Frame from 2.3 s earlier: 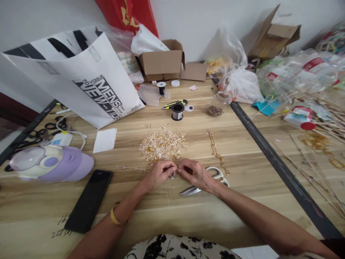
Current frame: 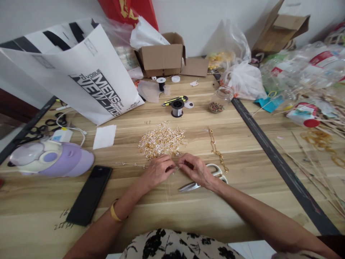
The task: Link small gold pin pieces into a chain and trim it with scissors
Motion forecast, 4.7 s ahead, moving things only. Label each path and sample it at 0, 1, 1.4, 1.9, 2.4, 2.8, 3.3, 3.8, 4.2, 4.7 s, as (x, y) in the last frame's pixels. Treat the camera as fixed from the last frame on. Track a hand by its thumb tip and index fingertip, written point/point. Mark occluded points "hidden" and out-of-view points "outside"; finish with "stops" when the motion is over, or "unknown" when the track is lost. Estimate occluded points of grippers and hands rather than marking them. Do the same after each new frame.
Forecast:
thin beaded gold pin chain: (144, 167) (144, 165) (143, 165) (143, 166) (161, 171) (159, 169) stops
left hand: (176, 168)/(175, 170) (169, 160)/(173, 161) (173, 160)/(173, 162) (170, 159)/(175, 161) (168, 150)/(170, 152) (163, 146)/(164, 148) (163, 150)/(163, 152) (161, 149)/(161, 151) (163, 153)/(163, 155) (163, 152)/(163, 155)
right hand: (181, 165)/(180, 168) (181, 161)/(180, 160) stops

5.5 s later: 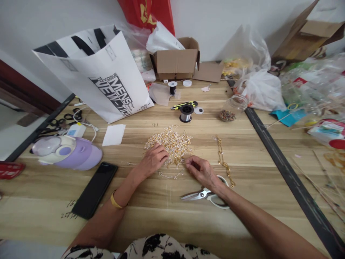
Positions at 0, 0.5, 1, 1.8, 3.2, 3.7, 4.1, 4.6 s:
thin beaded gold pin chain: (161, 174) (161, 174) (164, 176) (167, 176) (167, 176) (166, 177) (150, 168) (149, 170)
small gold pin piece: hidden (169, 156) (181, 162) (182, 164) (183, 167) (182, 166) hidden hidden
left hand: (168, 156)/(167, 159) (169, 156)/(170, 158) (180, 164)/(180, 164) (182, 166)/(181, 165) (184, 169)/(182, 168) (182, 166)/(181, 168) (185, 167)/(183, 170) (186, 172)/(188, 162)
right hand: (187, 166)/(187, 167) (187, 166)/(187, 167) (187, 168)/(186, 169) (187, 169)/(186, 172) (185, 169)/(185, 171) (185, 170)/(184, 169) (183, 173)/(184, 171) (185, 168)/(185, 169)

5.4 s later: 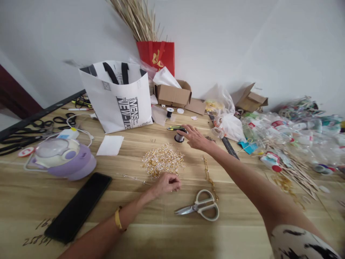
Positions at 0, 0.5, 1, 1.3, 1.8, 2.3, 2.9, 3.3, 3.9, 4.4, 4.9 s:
thin beaded gold pin chain: (146, 182) (145, 183) (146, 181) (148, 179) (153, 178) (154, 177) (150, 178) (150, 178) (149, 179) (148, 179) (159, 184)
left hand: (183, 186)/(180, 190) (185, 193)/(182, 197) (185, 199)/(183, 202) (186, 195)/(186, 198) (182, 178)/(185, 178) (179, 175)/(179, 176) (179, 176)/(178, 178) (179, 177)/(177, 179) (180, 176)/(178, 179) (180, 176)/(178, 179) (170, 162)/(168, 165)
right hand: (189, 141)/(178, 132) (180, 133)/(184, 125) (180, 128)/(185, 125) (181, 156)/(178, 157) (183, 177)/(178, 175) (181, 175)/(181, 178) (181, 177)/(180, 179) (182, 178)/(180, 175) (181, 179)/(178, 179) (181, 177)/(180, 180) (182, 177)/(181, 181)

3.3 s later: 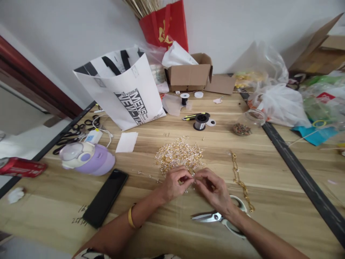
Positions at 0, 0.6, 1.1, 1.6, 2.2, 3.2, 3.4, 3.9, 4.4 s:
thin beaded gold pin chain: (158, 180) (158, 181) (157, 181) (169, 187) stops
small gold pin piece: hidden hidden hidden hidden hidden hidden hidden (157, 152) (181, 167)
left hand: (193, 179)/(191, 182) (194, 179)/(191, 182) (194, 180)/(192, 183) (180, 163)/(179, 166) (155, 152)/(156, 152) (156, 152)/(157, 154) (156, 152)/(157, 154) (156, 152)/(157, 154) (182, 169)/(179, 168)
right hand: (197, 181)/(194, 178) (195, 182)/(193, 182) (195, 181)/(194, 183) stops

